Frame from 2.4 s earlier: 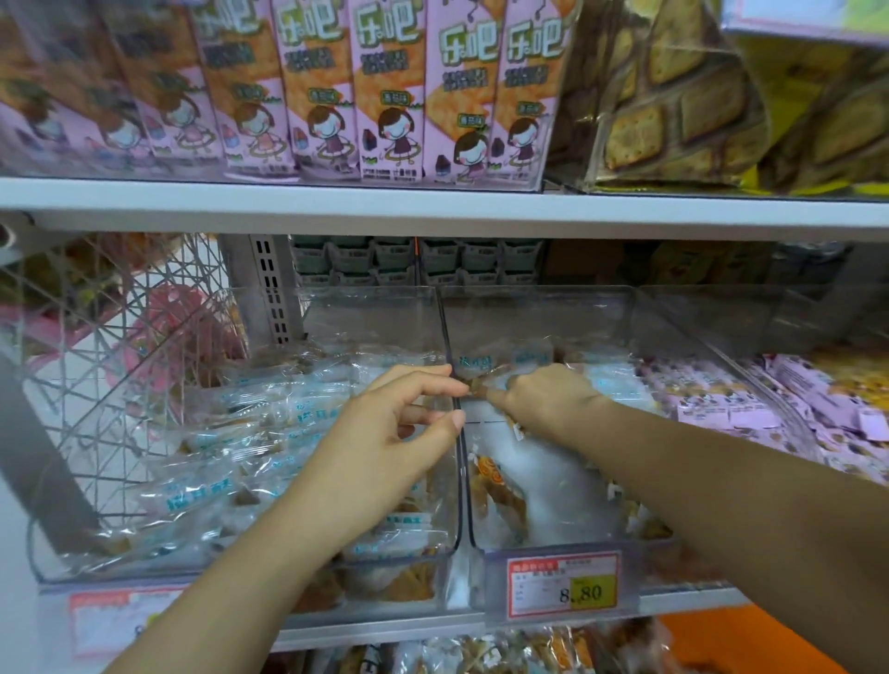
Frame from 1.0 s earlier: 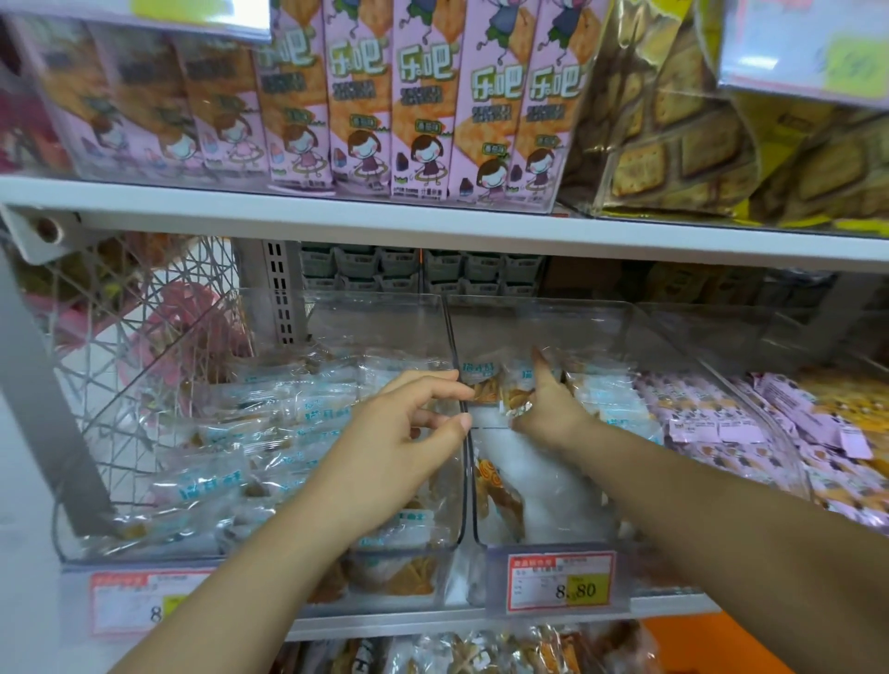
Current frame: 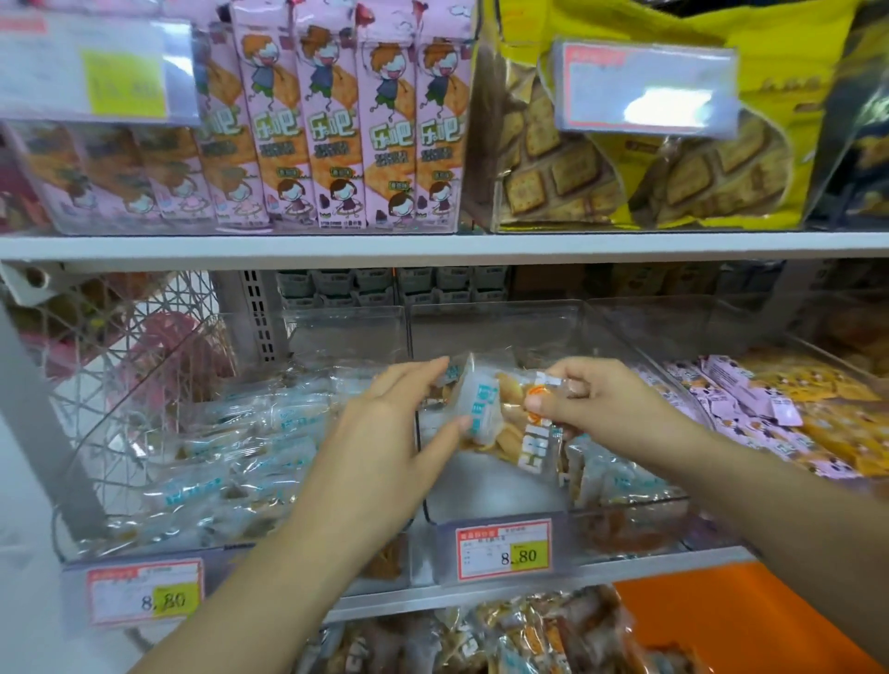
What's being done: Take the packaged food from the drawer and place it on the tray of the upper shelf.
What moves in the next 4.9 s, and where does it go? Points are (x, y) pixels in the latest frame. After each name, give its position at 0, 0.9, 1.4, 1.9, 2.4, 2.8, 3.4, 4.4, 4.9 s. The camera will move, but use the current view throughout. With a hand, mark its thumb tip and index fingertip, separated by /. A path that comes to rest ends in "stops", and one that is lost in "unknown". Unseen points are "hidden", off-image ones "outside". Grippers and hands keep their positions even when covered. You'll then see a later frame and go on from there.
clear snack packet with teal label: (503, 414) (479, 389) (450, 402) (454, 395) (450, 383) (444, 381) (452, 389) stops
pair of clear biscuit packets: hidden hidden hidden hidden hidden hidden hidden outside (398, 667)
left hand: (466, 415)/(452, 348) (462, 375)/(457, 358) (441, 370)/(446, 354) (478, 422)/(470, 394) (457, 401)/(452, 374) (443, 403)/(456, 359) (482, 413)/(456, 362) outside outside/(352, 630)
right hand: (521, 400)/(533, 404) (628, 390)/(618, 371) (612, 401)/(602, 380) (609, 409)/(599, 387) (611, 411)/(601, 390) (617, 409)/(602, 386) (619, 419)/(606, 398) outside/(514, 658) outside/(543, 605)

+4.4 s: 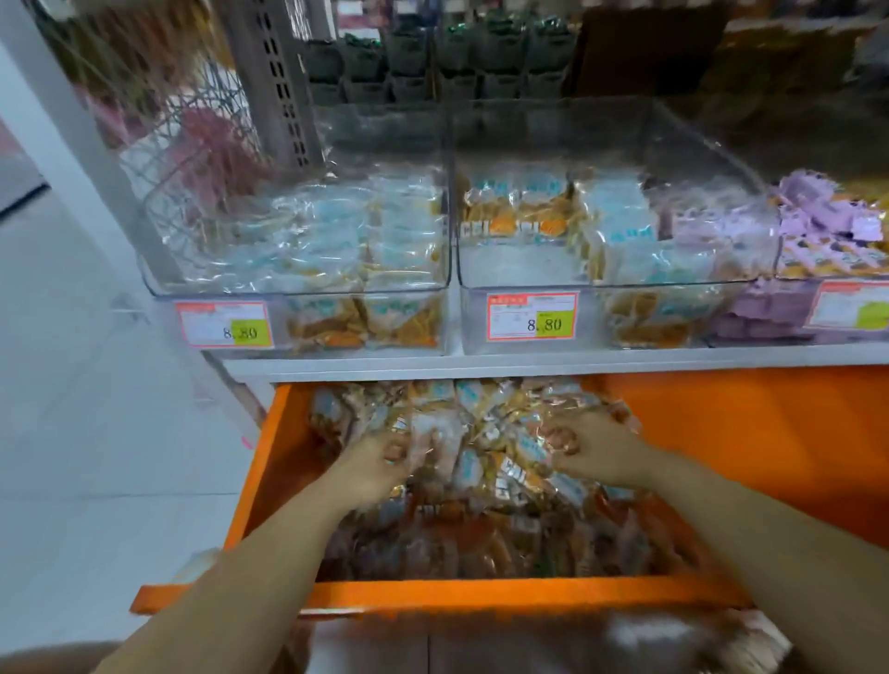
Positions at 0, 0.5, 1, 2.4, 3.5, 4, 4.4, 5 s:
pair of clear snack packets: (528, 447) (526, 458) (506, 466) (505, 453) (414, 267) (308, 160) (380, 174) (432, 162)
pair of clear biscuit packets: (433, 438) (433, 440) (434, 450) (419, 454) (286, 212) (259, 172) (249, 185) (232, 216)
clear snack packet with orange logo: hidden hidden hidden hidden (358, 133) (339, 146) (364, 172) (364, 172)
left hand: (419, 461)/(420, 445) (430, 450)/(395, 413) (446, 454)/(414, 428) (426, 449)/(416, 452) (302, 231)/(291, 208) (254, 170)/(233, 143) (312, 241)/(293, 174) (291, 162)/(290, 169)
right hand: (537, 462)/(530, 431) (539, 470)/(560, 408) (511, 483)/(517, 431) (513, 466)/(519, 456) (473, 294)/(501, 264) (330, 178)/(342, 154) (367, 159)/(365, 94) (425, 76)/(439, 109)

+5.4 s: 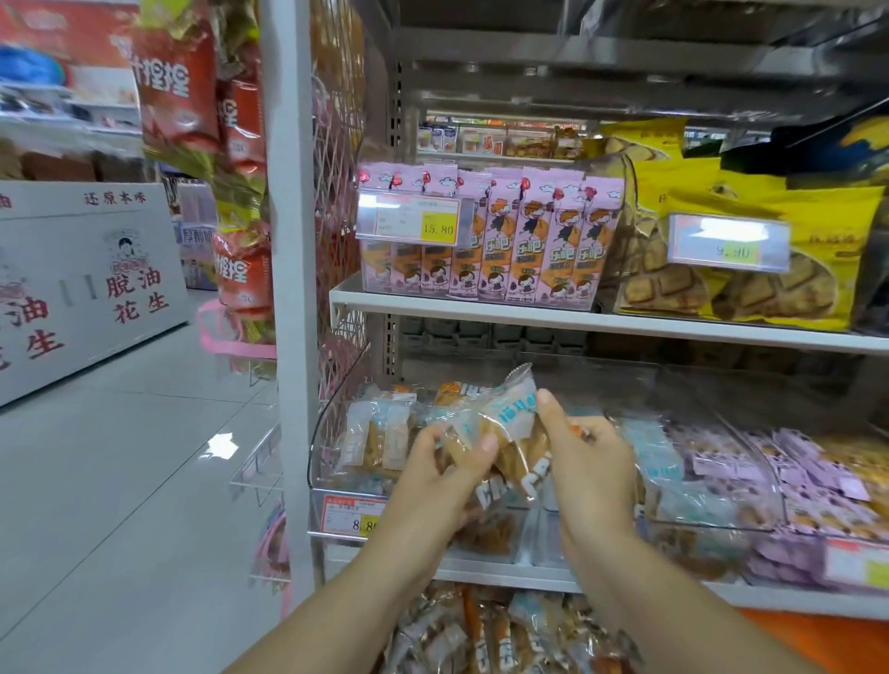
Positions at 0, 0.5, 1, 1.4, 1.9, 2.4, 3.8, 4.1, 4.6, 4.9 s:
pair of clear snack packets: (503, 431) (474, 443) (488, 457) (564, 490) (697, 479) (593, 438) (593, 453) stops
pair of clear biscuit packets: (378, 431) (378, 431) (378, 431) (378, 431) (378, 431) (378, 431) (378, 431) (378, 431) (389, 433) (363, 411)
left hand: (507, 436)/(483, 432) (469, 432)/(470, 426) (506, 470)/(485, 431) (533, 484)/(498, 402) (676, 500)/(684, 441) (578, 437)/(569, 410) (616, 449)/(625, 437) (424, 446)/(438, 436) (361, 463)/(372, 446) (309, 398)/(367, 443)
right hand: (545, 389)/(548, 430) (505, 442)/(504, 450) (489, 509)/(481, 399) (543, 553)/(531, 439) (690, 532)/(676, 445) (734, 467)/(725, 426) (671, 459)/(663, 431) (498, 436)/(485, 406) (382, 418)/(403, 396) (397, 419)/(391, 405)

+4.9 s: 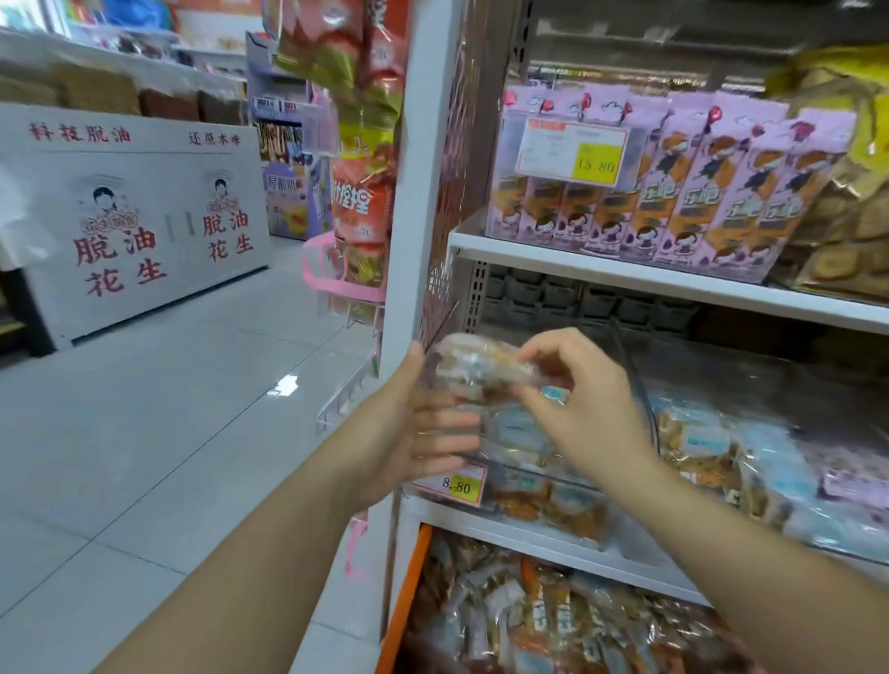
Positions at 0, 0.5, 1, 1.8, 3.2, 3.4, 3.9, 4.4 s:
pair of clear biscuit packets: (481, 367) (526, 406) (545, 404) (535, 398) (704, 412) (680, 402) (658, 439) (658, 433)
left hand: (422, 345)/(474, 401) (515, 400)/(520, 378) (525, 419)/(507, 379) (498, 370)/(518, 378) (670, 462)/(676, 437) (665, 462)/(672, 448) (665, 469)/(681, 459) (666, 468)/(681, 459)
right hand: (512, 380)/(512, 364) (510, 474)/(521, 381) (575, 392)/(556, 363) (562, 391)/(574, 370) (724, 427)/(721, 392) (701, 423)/(696, 387) (670, 425)/(631, 403) (647, 464)/(652, 437)

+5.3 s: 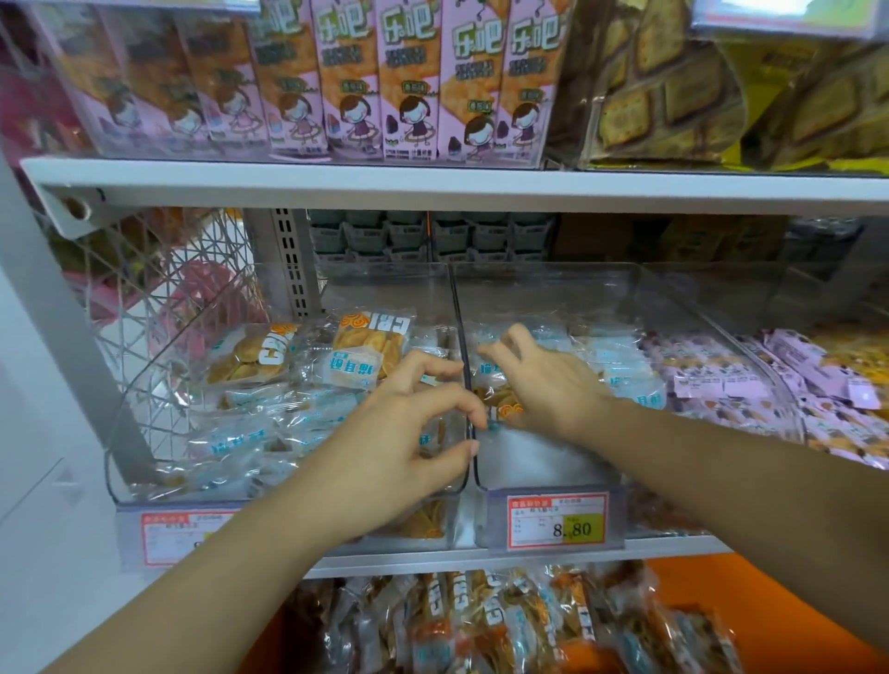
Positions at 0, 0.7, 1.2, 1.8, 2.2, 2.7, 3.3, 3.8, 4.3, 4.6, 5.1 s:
pair of clear biscuit packets: (500, 386) (493, 374) (494, 377) (498, 374) (498, 374) (497, 372) (525, 364) stops
clear snack packet with orange logo: (363, 349) (363, 349) (363, 349) (363, 349) (363, 349) (363, 349) (363, 349) (345, 352) (231, 377) (117, 386) (48, 378)
left hand: (487, 448)/(497, 438) (485, 451)/(496, 438) (488, 449)/(499, 436) (486, 450)/(495, 436) (486, 449)/(494, 438) (484, 451)/(494, 439) (458, 445)/(487, 396) (216, 422)/(238, 390) (214, 419)/(211, 343) (109, 383)/(84, 327) (14, 349)/outside
right hand: (507, 412)/(482, 349) (491, 411)/(488, 349) (504, 410)/(486, 329) (492, 405)/(495, 348) (490, 399)/(495, 332) (502, 414)/(489, 351) (516, 350)/(495, 331) (393, 364)/(334, 346) (255, 344)/(267, 364) (170, 334)/(110, 341) (286, 345)/(274, 337)

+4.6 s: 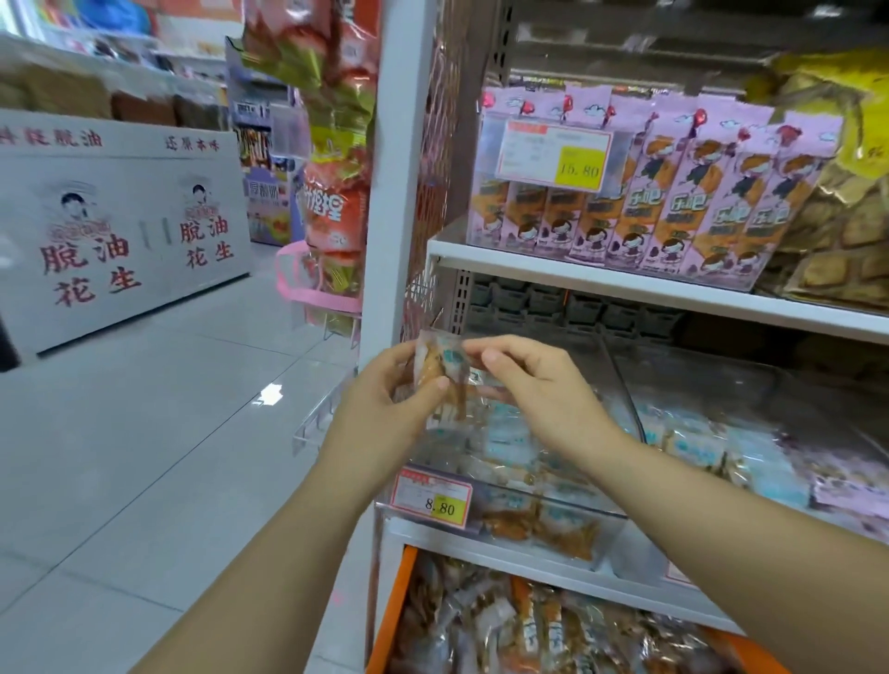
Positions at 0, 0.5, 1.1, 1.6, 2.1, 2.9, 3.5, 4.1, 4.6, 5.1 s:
clear snack packet with orange logo: (444, 378) (420, 365) (603, 416) (791, 477) (876, 470) (712, 484) (715, 486) (714, 493) (708, 485) (719, 494)
clear snack packet with orange logo: (461, 377) (463, 379) (563, 431) (759, 468) (852, 452) (714, 462) (707, 463) (705, 468) (700, 462) (710, 467)
left hand: (449, 375)/(445, 339) (413, 344)/(405, 336) (581, 458)/(558, 433) (794, 479)/(738, 440) (874, 494)/(825, 416) (715, 502)/(696, 437) (730, 499)/(684, 435) (730, 503)/(684, 445) (709, 494)/(671, 441) (733, 507)/(681, 437)
right hand: (477, 353)/(457, 350) (489, 374)/(478, 366) (598, 488)/(639, 504) (781, 538)/(843, 485) outside outside outside outside stops

